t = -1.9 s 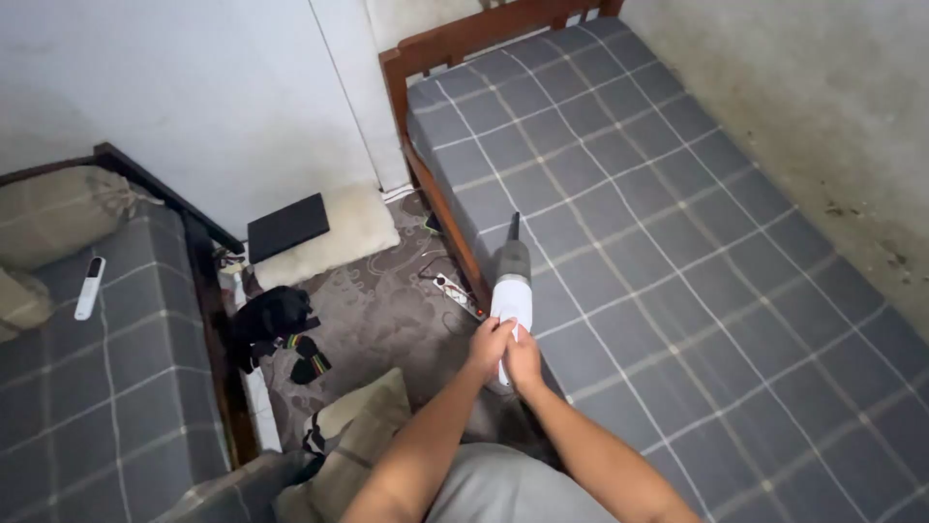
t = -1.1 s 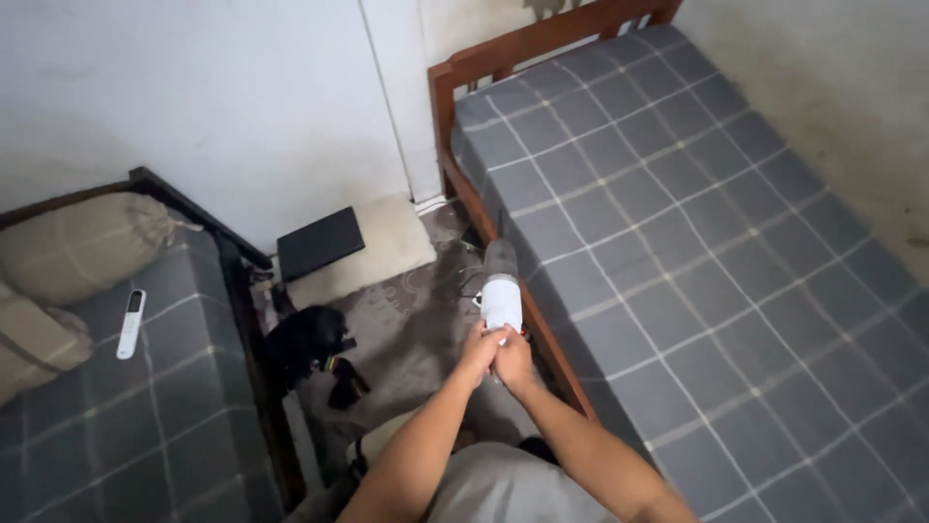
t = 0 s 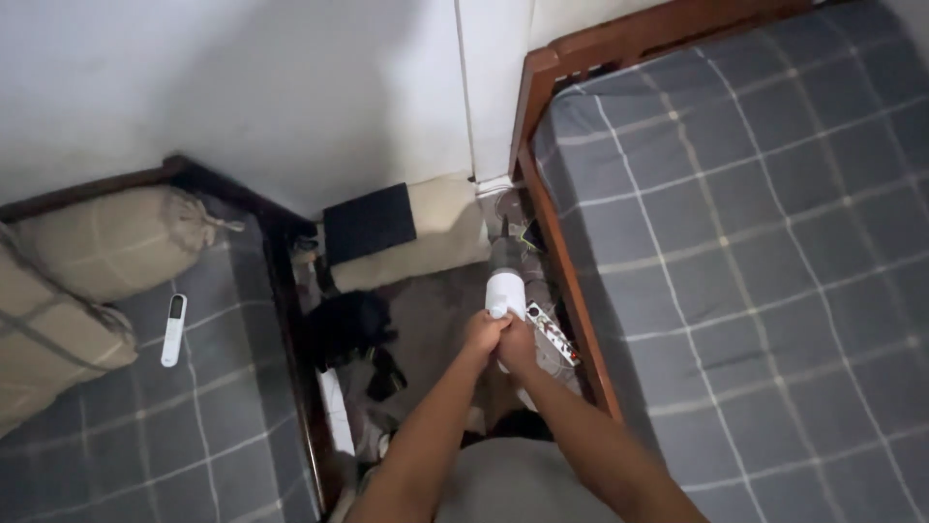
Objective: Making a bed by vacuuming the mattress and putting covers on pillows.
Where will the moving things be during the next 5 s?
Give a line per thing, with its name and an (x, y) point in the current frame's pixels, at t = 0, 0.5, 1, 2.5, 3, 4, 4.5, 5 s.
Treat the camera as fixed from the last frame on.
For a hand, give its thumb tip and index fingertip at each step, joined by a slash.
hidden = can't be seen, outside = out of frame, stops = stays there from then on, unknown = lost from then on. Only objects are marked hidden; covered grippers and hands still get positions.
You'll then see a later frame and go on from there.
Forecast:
white and grey handheld vacuum: (505, 279) (503, 227) (480, 213) (507, 225) stops
left hand: (511, 316)/(506, 317) (508, 265)/(499, 274) (476, 253)/(474, 258) (484, 266)/(481, 266) (474, 278)/(472, 275) (523, 273)/(515, 262) (558, 277)/(553, 261) (613, 269)/(614, 244)
right hand: (494, 319)/(497, 312) (499, 263)/(500, 266) (475, 261)/(480, 247) (505, 290)/(520, 282) (546, 321)/(571, 312) (606, 319)/(637, 311) (628, 336)/(668, 322) (657, 359)/(705, 349)

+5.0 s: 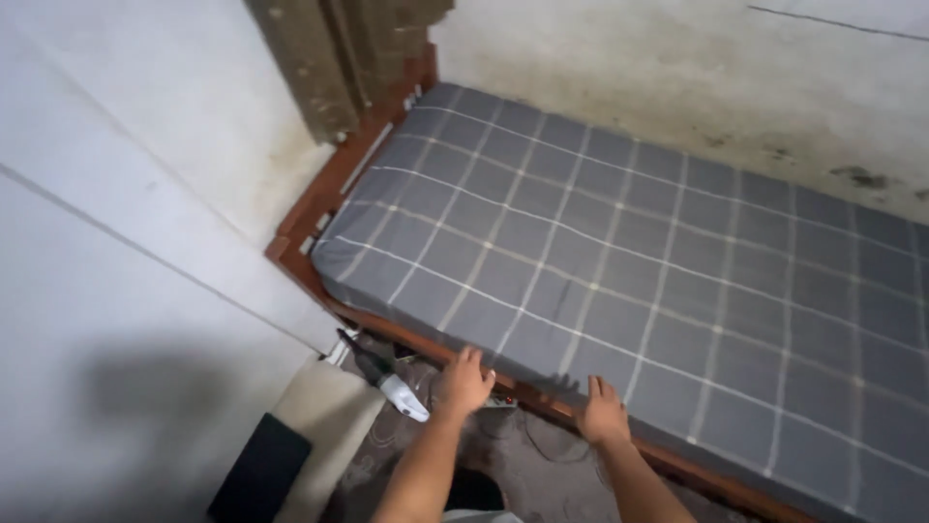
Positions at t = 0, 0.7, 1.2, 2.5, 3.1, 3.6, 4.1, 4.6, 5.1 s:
left hand: (492, 373)/(478, 352) (560, 328)/(550, 295) (569, 335)/(557, 301) outside/(801, 493) outside outside outside outside outside
right hand: (574, 410)/(593, 373) (605, 371)/(635, 344) (619, 378)/(652, 354) outside outside outside outside outside outside

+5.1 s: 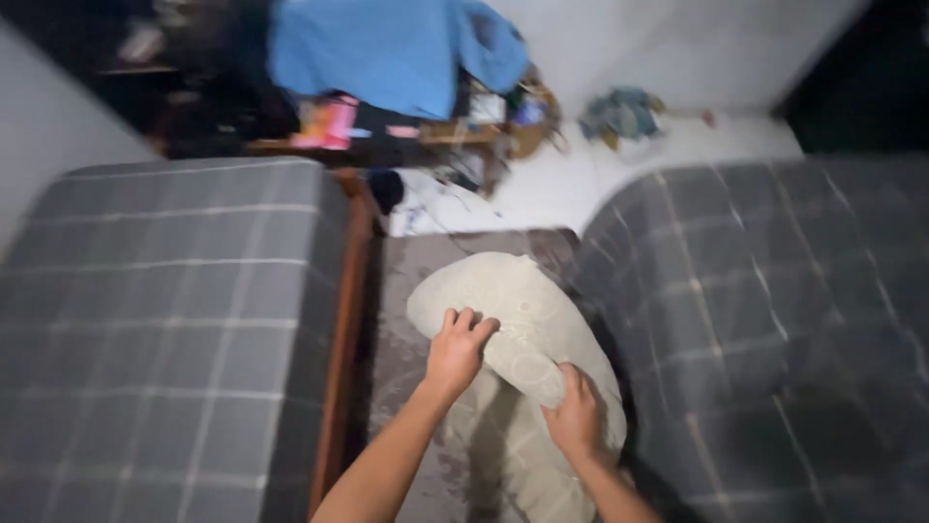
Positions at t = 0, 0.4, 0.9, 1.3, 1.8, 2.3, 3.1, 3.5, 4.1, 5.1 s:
long beige bolster pillow: (525, 327) (305, 327) outside outside outside stops
beige and grey plaid comforter: (508, 458) (508, 458) (508, 458) (508, 458) (508, 458) (508, 458) (476, 401) (417, 411) stops
left hand: (475, 340)/(494, 326) (273, 423)/(281, 387) outside outside outside (461, 512)/(458, 489) (402, 405)/(394, 394) (365, 447)/(345, 429) outside/(475, 517) outside
right hand: (543, 398)/(560, 363) (416, 391)/(400, 342) outside outside outside (543, 509)/(566, 466) (494, 467)/(498, 438) (538, 505)/(545, 472) outside/(499, 502) outside

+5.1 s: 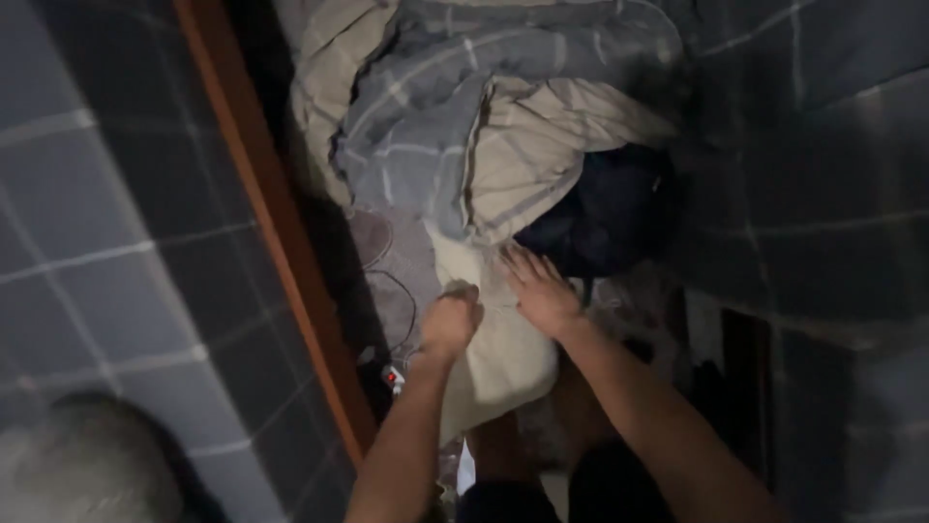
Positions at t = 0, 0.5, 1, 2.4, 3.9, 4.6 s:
cream rectangular pillow: (491, 341) (451, 425) outside outside hidden hidden
beige and grey plaid comforter: (472, 123) (472, 123) (472, 123) (472, 123) (567, 155) (528, 137)
left hand: (482, 307)/(477, 299) (496, 421)/(503, 405) outside outside (539, 294)/(550, 249) (489, 230)/(436, 208)
right hand: (521, 302)/(507, 263) (542, 348)/(487, 305) (568, 347)/(537, 324) outside (722, 152)/(754, 152) (467, 273)/(455, 271)

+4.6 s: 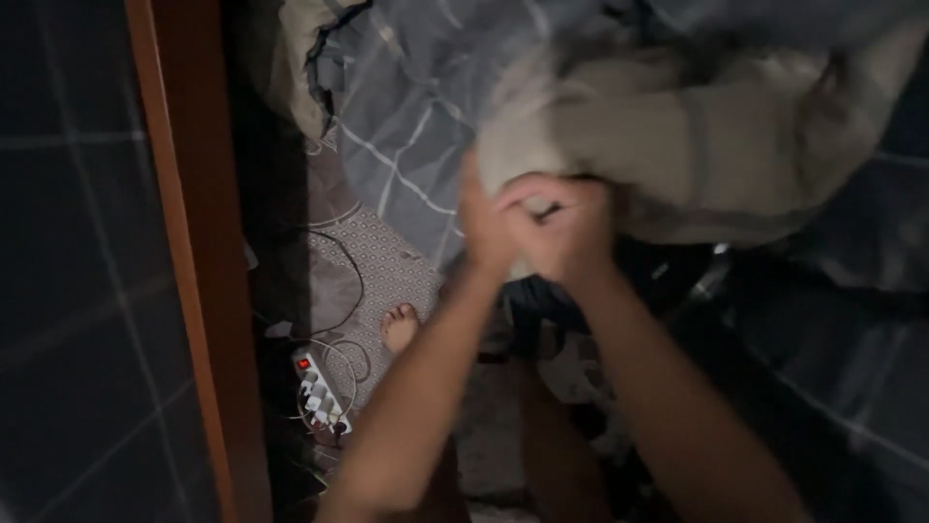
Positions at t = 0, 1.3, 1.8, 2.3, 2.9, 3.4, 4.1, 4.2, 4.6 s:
beige and grey plaid comforter: (581, 123) (630, 84) (689, 98) (532, 42) outside (547, 50) (651, 136) stops
beige plaid pillow cover: hidden hidden hidden hidden (691, 150) (632, 205) (618, 253) (642, 259) (652, 231)
left hand: (527, 183)/(488, 145) (394, 3)/outside (488, 122)/(466, 79) (576, 190)/(598, 132) (496, 9)/outside (509, 111)/(494, 77) (602, 268)/(616, 251) (625, 268)/(633, 248) (625, 209)/(631, 200)

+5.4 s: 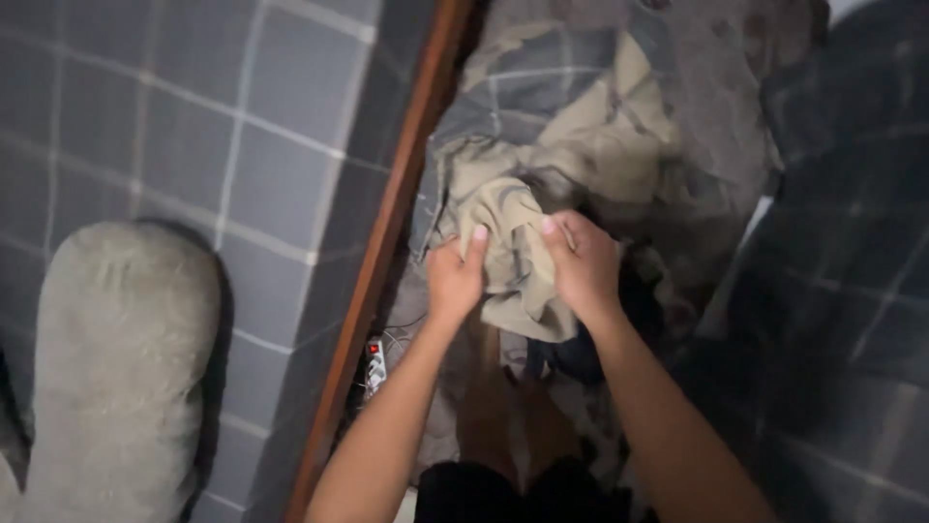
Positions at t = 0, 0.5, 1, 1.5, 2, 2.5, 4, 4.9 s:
beige plaid pillow cover: (511, 254) (402, 174) (274, 100) (81, 195) stops
beige crumpled pillow cover: hidden hidden hidden hidden (483, 164) (445, 192) (582, 192) (624, 387)
left hand: (484, 235)/(475, 253) (392, 187)/(384, 172) (180, 120)/(113, 96) (355, 193)/(352, 180) (427, 211)/(428, 204) (422, 197)/(421, 186) (563, 147)/(576, 137) (504, 477)/(512, 499)
right hand: (544, 222)/(550, 228) (406, 168)/(390, 127) (410, 161)/(410, 129) (486, 202)/(489, 189) (495, 231)/(500, 217) (476, 207)/(468, 203) (629, 233)/(687, 194) (754, 480)/(777, 500)

